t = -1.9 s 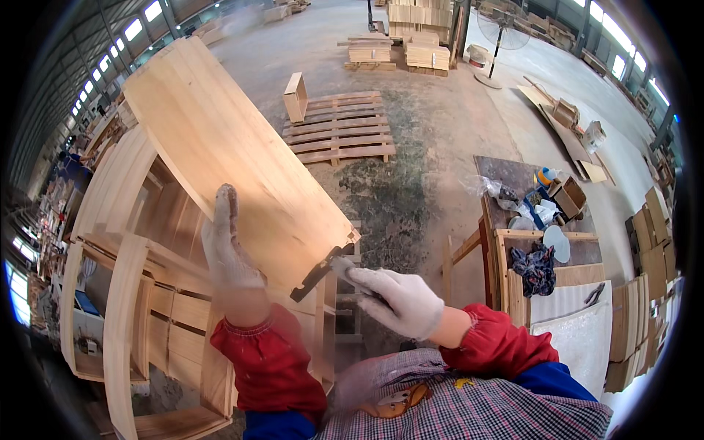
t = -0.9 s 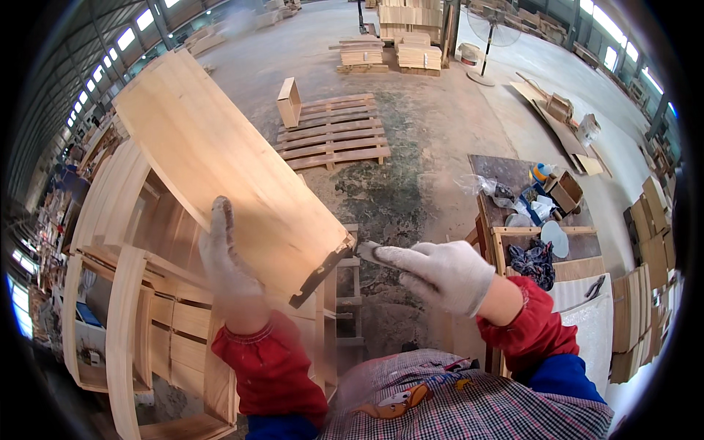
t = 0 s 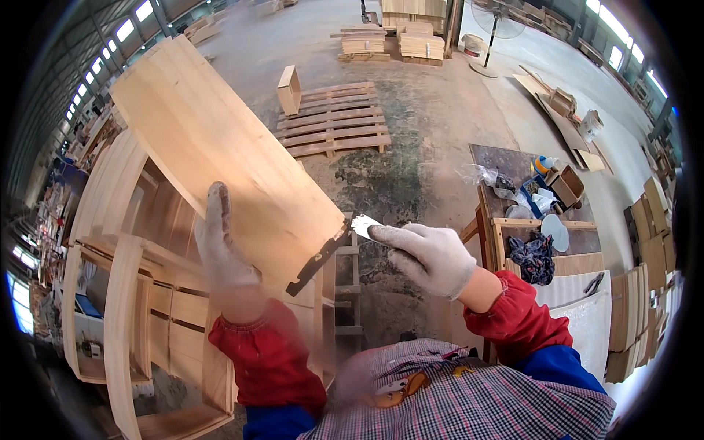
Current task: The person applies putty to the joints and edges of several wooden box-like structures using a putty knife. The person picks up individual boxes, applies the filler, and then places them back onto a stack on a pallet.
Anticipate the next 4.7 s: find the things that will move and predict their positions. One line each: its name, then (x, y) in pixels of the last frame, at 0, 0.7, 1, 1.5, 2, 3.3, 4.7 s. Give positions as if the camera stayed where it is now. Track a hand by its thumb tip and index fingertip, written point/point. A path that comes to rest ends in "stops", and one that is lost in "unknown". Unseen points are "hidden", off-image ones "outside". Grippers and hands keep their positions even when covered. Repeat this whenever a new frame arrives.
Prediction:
putty knife with wooden handle: (383, 236) (400, 239) (371, 234) (377, 261) (365, 259) (353, 283) (410, 239)
left hand: (233, 204)/(218, 184) (206, 196)/(216, 179) (226, 207)/(217, 185) (215, 200)/(219, 181) (209, 192)/(221, 176) (203, 190)/(216, 176) (225, 203)/(231, 189)
right hand: (397, 255)/(378, 229) (397, 230)/(379, 222) (403, 254)/(375, 229) (395, 281)/(375, 252) (383, 285)/(364, 255) (369, 304)/(351, 274) (434, 250)/(406, 231)

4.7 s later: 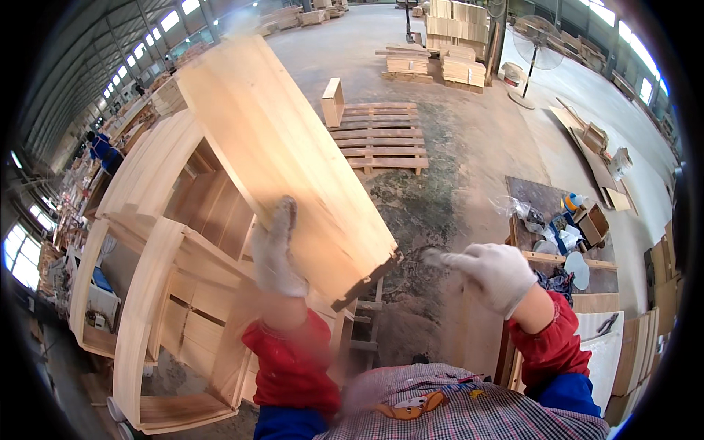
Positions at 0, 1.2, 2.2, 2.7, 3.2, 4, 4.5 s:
light wooden box frame: (292, 176) (278, 216) (261, 222) stops
putty knife with wooden handle: (451, 262) (371, 277) (501, 298) (525, 280) (545, 262) (535, 251) (534, 251)
clear plastic bag of dark putty: (523, 212) (523, 212) (523, 212) (523, 212) (532, 215) (533, 227) (533, 228)
left hand: (287, 205)/(290, 192) (328, 306)/(326, 287) (297, 306)/(291, 302) (339, 274)/(327, 270) (505, 216)/(508, 198) (525, 236)/(535, 234) (523, 234)/(533, 233)
right hand: (471, 275)/(448, 254) (361, 273)/(358, 260) (501, 280)/(491, 277) (499, 284)/(493, 282) (547, 262)/(543, 260) (538, 257)/(533, 256) (536, 254)/(532, 252)

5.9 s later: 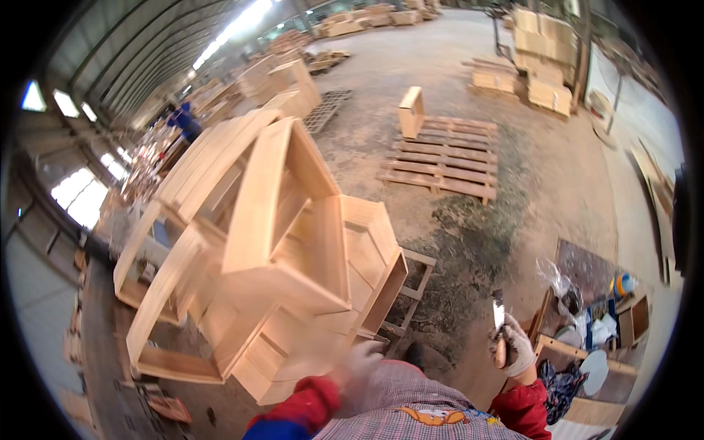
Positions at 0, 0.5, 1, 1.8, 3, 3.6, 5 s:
light wooden box frame: (288, 220) (314, 223) (337, 205) (337, 199) (340, 200) (335, 204) (333, 215)
putty knife with wooden handle: (499, 328) (408, 313) (380, 286) (287, 254) (312, 247) (294, 241) (361, 200)
left hand: (378, 355)/(377, 344) (321, 303)/(314, 284) (354, 293)/(357, 282) (348, 290)/(355, 263) (361, 292)/(357, 261) (358, 294)/(358, 276) (352, 298)/(351, 289)
right hand: (511, 328)/(500, 313) (417, 312)/(408, 293) (385, 308)/(379, 266) (299, 294)/(285, 253) (325, 288)/(307, 245) (336, 283)/(301, 244) (387, 247)/(355, 207)

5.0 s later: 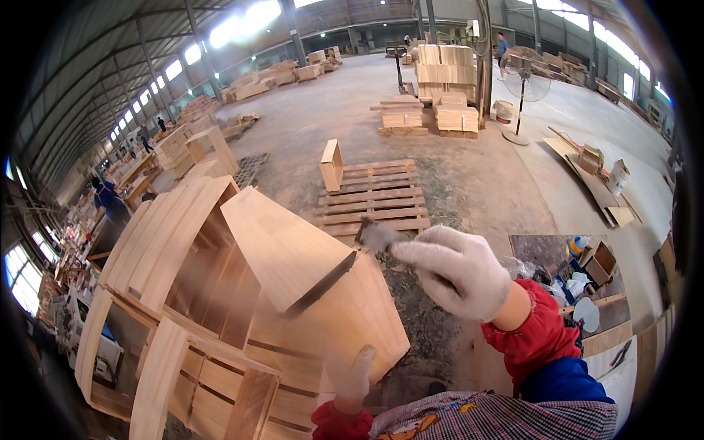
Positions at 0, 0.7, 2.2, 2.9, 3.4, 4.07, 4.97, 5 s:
light wooden box frame: (317, 275) (316, 277) (319, 268) (323, 264) (319, 262) (320, 259) (308, 293) (306, 295)
putty knife with wooden handle: (394, 244) (397, 270) (342, 344) (363, 316) (369, 297) (359, 302) (432, 234) (429, 235)
left hand: (370, 347)/(365, 340) (367, 349)/(364, 342) (380, 341)/(377, 324) (372, 331)/(388, 321) (385, 335)/(374, 317) (385, 334)/(373, 319) (340, 342)/(338, 333) (335, 344)/(335, 335)
right hand: (425, 279)/(397, 251) (446, 298)/(419, 278) (393, 357)/(339, 325) (394, 345)/(365, 299) (404, 327)/(377, 297) (399, 332)/(358, 306) (452, 254)/(426, 219) (446, 255)/(421, 221)

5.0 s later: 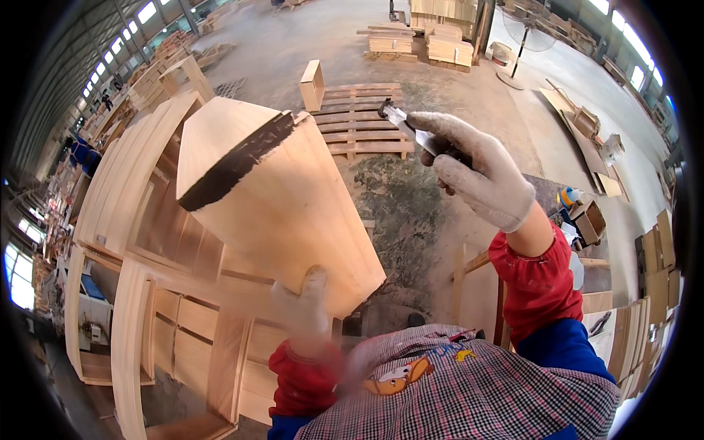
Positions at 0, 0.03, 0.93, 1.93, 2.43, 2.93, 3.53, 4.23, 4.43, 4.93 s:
light wooden box frame: (275, 209) (272, 211) (290, 237) (345, 212) (342, 202) (322, 204) (312, 178) (281, 154) stops
putty knife with wooden handle: (424, 137) (419, 139) hidden hidden hidden (444, 235) (448, 216) (397, 295) (388, 299) (395, 298)
left hand: (312, 267)/(310, 256) (307, 269)/(306, 259) (183, 340)/(198, 325) (169, 201)/(190, 185) (251, 223)/(285, 187) (253, 248)/(280, 212) (369, 265)/(369, 260) (332, 232)/(302, 199) (337, 233)/(301, 199) (323, 226)/(294, 196)
right hand: (447, 163)/(416, 119) (440, 165)/(410, 122) (422, 147)/(417, 145) (466, 215)/(457, 216) (466, 216)/(452, 226) (423, 232)/(419, 236) (431, 212)/(431, 194) (423, 323)/(403, 293) (414, 329)/(394, 300) (416, 333)/(396, 300)

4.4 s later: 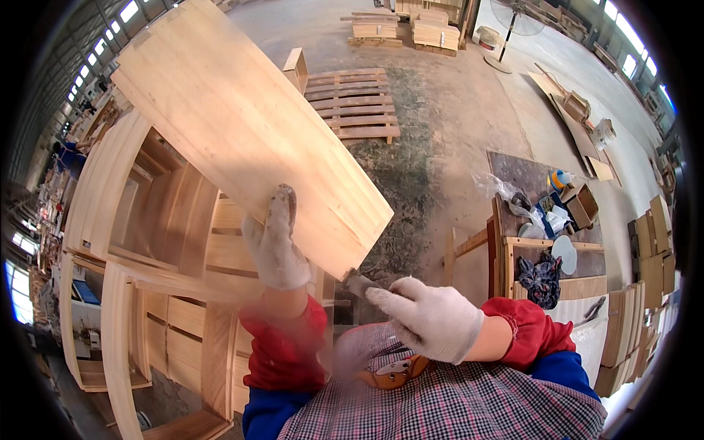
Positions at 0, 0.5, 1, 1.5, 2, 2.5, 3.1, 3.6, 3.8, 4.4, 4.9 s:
putty knife with wooden handle: (371, 291) (378, 291) (374, 289) (382, 271) (383, 270) (380, 260) (389, 246) (395, 243) (392, 236) (403, 227) (408, 215)
left hand: (315, 224)/(274, 190) (300, 217)/(268, 187) (299, 219)/(277, 189) (277, 219)/(270, 189) (294, 220)/(262, 189) (279, 224)/(261, 190) (280, 225)/(251, 191) (281, 228)/(245, 197) (277, 225)/(247, 197) (280, 231)/(231, 202) (282, 236)/(231, 205)
right hand: (400, 323)/(377, 293) (402, 327)/(379, 293) (399, 321)/(377, 289) (407, 301)/(385, 272) (408, 297)/(383, 267) (406, 290)/(383, 261) (408, 271)/(390, 247) (415, 266)/(396, 242) (413, 260)/(395, 236) (417, 247)/(403, 224) (419, 238)/(406, 216)

